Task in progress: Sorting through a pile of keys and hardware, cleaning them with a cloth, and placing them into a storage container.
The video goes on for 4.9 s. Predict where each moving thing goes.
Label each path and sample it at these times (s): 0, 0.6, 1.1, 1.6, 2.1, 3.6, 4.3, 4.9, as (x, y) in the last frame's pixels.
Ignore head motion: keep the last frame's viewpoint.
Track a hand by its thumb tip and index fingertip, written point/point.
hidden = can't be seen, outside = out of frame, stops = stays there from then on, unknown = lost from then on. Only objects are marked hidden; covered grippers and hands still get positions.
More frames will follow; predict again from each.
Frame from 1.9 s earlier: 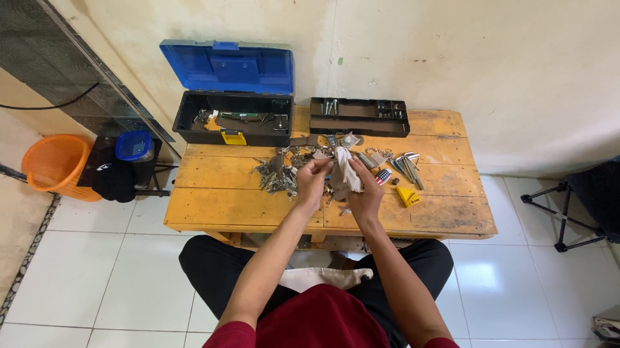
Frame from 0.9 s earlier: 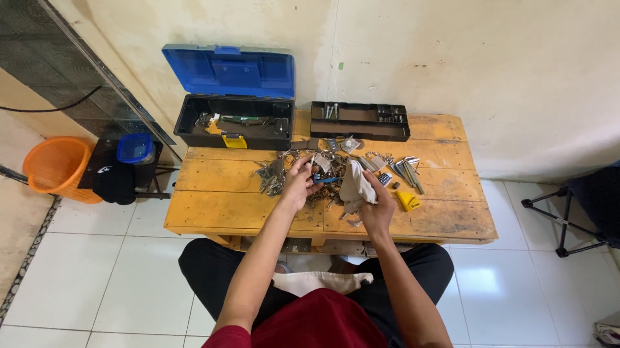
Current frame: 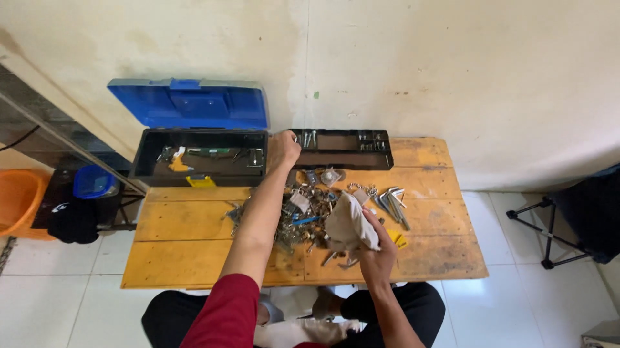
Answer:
white cleaning cloth: (350, 224) (367, 214) (367, 213) (373, 222) (379, 227) (390, 226) (391, 226) (397, 233)
left hand: (293, 143)/(296, 138) (291, 146)/(292, 144) (288, 142)/(291, 144) (304, 155)/(307, 155) (252, 213)/(254, 209) (249, 232)/(249, 230) (296, 221)/(297, 217) (324, 205)/(327, 206)
right hand: (363, 242)/(364, 211) (377, 220)/(385, 203) (374, 219)/(385, 202) (380, 231)/(391, 209) (389, 229)/(401, 223) (405, 228)/(411, 222) (403, 230)/(413, 222) (407, 236)/(417, 229)

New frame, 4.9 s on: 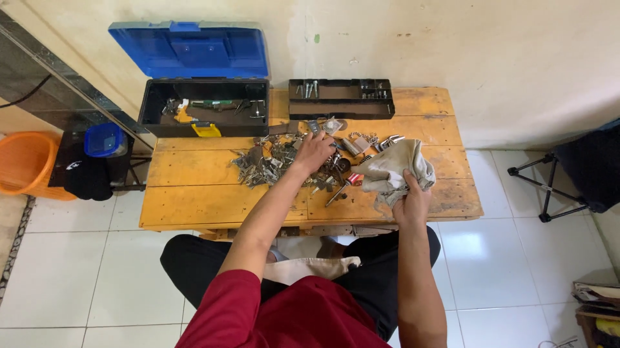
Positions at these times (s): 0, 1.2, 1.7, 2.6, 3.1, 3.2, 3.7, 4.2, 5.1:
white cleaning cloth: (396, 170) (341, 156) (325, 142) (329, 142) (325, 144) (332, 141) (323, 144) (314, 146) (327, 140)
flat dark metal blade: hidden (304, 139) (306, 151) (303, 153) (304, 157) (306, 154) (304, 155) (301, 159) (303, 152)
left hand: (326, 153)/(329, 153) (293, 138)/(291, 140) (303, 155)/(303, 153) (299, 167)/(298, 165) (301, 167)/(301, 163) (299, 166)/(300, 164) (300, 166)/(301, 163) (302, 164)/(303, 162) (299, 168)/(298, 166)
right hand: (406, 171)/(416, 166) (347, 171)/(343, 147) (331, 155)/(317, 139) (337, 160)/(321, 141) (333, 161)/(315, 144) (340, 159)/(327, 140) (327, 161)/(315, 145) (318, 160)/(304, 150) (330, 153)/(319, 140)

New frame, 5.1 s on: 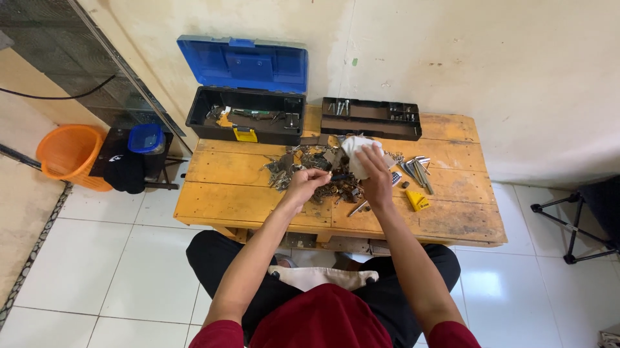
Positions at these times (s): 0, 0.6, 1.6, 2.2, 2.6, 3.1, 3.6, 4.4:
white cleaning cloth: (359, 154) (361, 153) (361, 156) (366, 158) (376, 156) (362, 158) (360, 153) (354, 149)
flat dark metal blade: (336, 162) (336, 161) (336, 152) (340, 159) (338, 161) (339, 153) (344, 152) (336, 164)
right hand: (361, 167)/(353, 152) (364, 167)/(355, 151) (369, 164)/(368, 141) (370, 161)/(377, 148) (386, 152)/(391, 149) (386, 151)/(384, 143) (360, 159)/(370, 140) (353, 171)/(343, 162)

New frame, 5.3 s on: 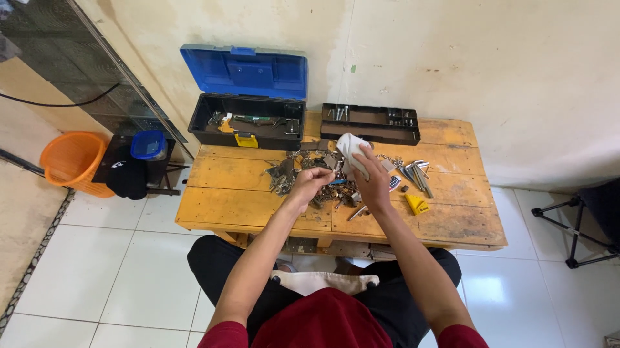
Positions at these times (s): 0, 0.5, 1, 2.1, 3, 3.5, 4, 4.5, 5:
white cleaning cloth: (352, 153) (350, 159) (349, 157) (356, 152) (369, 163) (366, 161) (351, 164) (356, 167) (371, 165)
flat dark metal blade: (338, 166) (332, 163) (330, 160) (334, 158) (330, 161) (327, 151) (347, 164) (339, 160) (232, 107)
left hand: (336, 175)/(335, 172) (335, 175)/(333, 172) (334, 170)/(333, 168) (332, 174)/(332, 171) (327, 175)/(326, 172) (328, 173)/(325, 169) (331, 177)/(331, 173) (324, 177)/(323, 174) (224, 121)/(225, 119)
right hand: (351, 167)/(352, 154) (349, 176)/(351, 163) (350, 170)/(349, 162) (359, 163)/(355, 156) (380, 158)/(384, 145) (376, 159)/(377, 148) (359, 165)/(360, 146) (361, 164)/(363, 151) (382, 162)/(385, 149)

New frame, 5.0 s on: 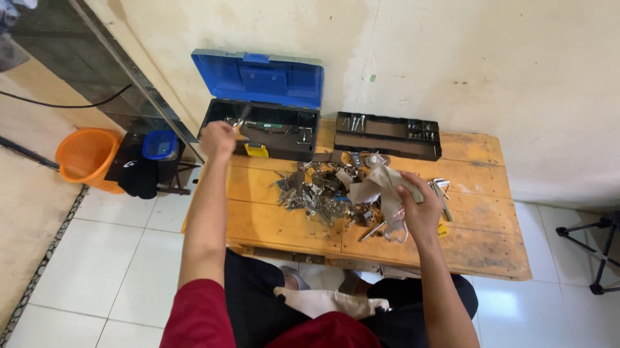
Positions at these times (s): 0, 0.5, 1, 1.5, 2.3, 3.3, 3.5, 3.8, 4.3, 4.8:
white cleaning cloth: (386, 191) (389, 179) (386, 179) (377, 182) (358, 184) (382, 192) (424, 196) (441, 211) (434, 231) (447, 238)
left hand: (233, 132)/(234, 130) (217, 138)/(216, 136) (245, 120)/(240, 128) (358, 192)/(352, 178) (342, 176)/(347, 173) (320, 169)/(330, 172) (281, 185)/(281, 178) (274, 208)/(277, 201) (284, 218)/(285, 214) (330, 230)/(332, 227)
right hand: (398, 188)/(402, 175) (403, 178)/(407, 165) (399, 176)/(403, 163) (397, 174)/(399, 162) (345, 225)/(365, 178) (382, 212)/(386, 180) (419, 212)/(434, 184) (441, 219)/(454, 205) (442, 238)/(446, 230) (458, 246)/(456, 235)

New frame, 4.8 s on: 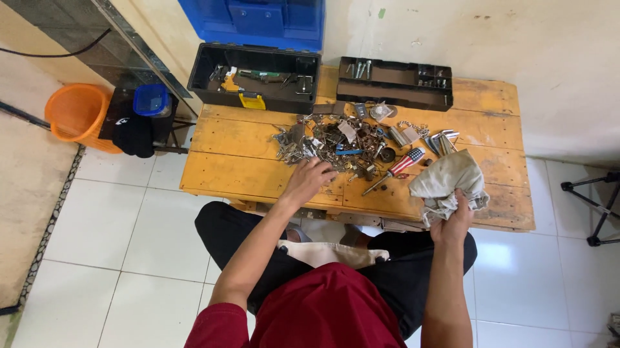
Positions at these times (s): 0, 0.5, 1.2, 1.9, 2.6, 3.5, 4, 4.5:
white cleaning cloth: (449, 184) (435, 177) (353, 147) (359, 142) (361, 142) (363, 147) (372, 140) (371, 138)
small thin metal screw: (327, 172) (326, 142) (336, 144) (339, 141) (343, 135) (348, 132) stops
left hand: (331, 179)/(332, 175) (328, 147)/(328, 135) (343, 147)/(336, 138) (343, 147)/(337, 137) (347, 138)/(341, 128) (353, 137)/(348, 127) (352, 135)/(345, 126) (347, 133)/(342, 125)
right hand: (460, 190)/(460, 180) (443, 181)/(445, 171) (357, 174)/(355, 144) (365, 166)/(362, 141) (366, 164)/(367, 134) (358, 160)/(361, 134) (367, 160)/(365, 135) (371, 162)/(362, 134)

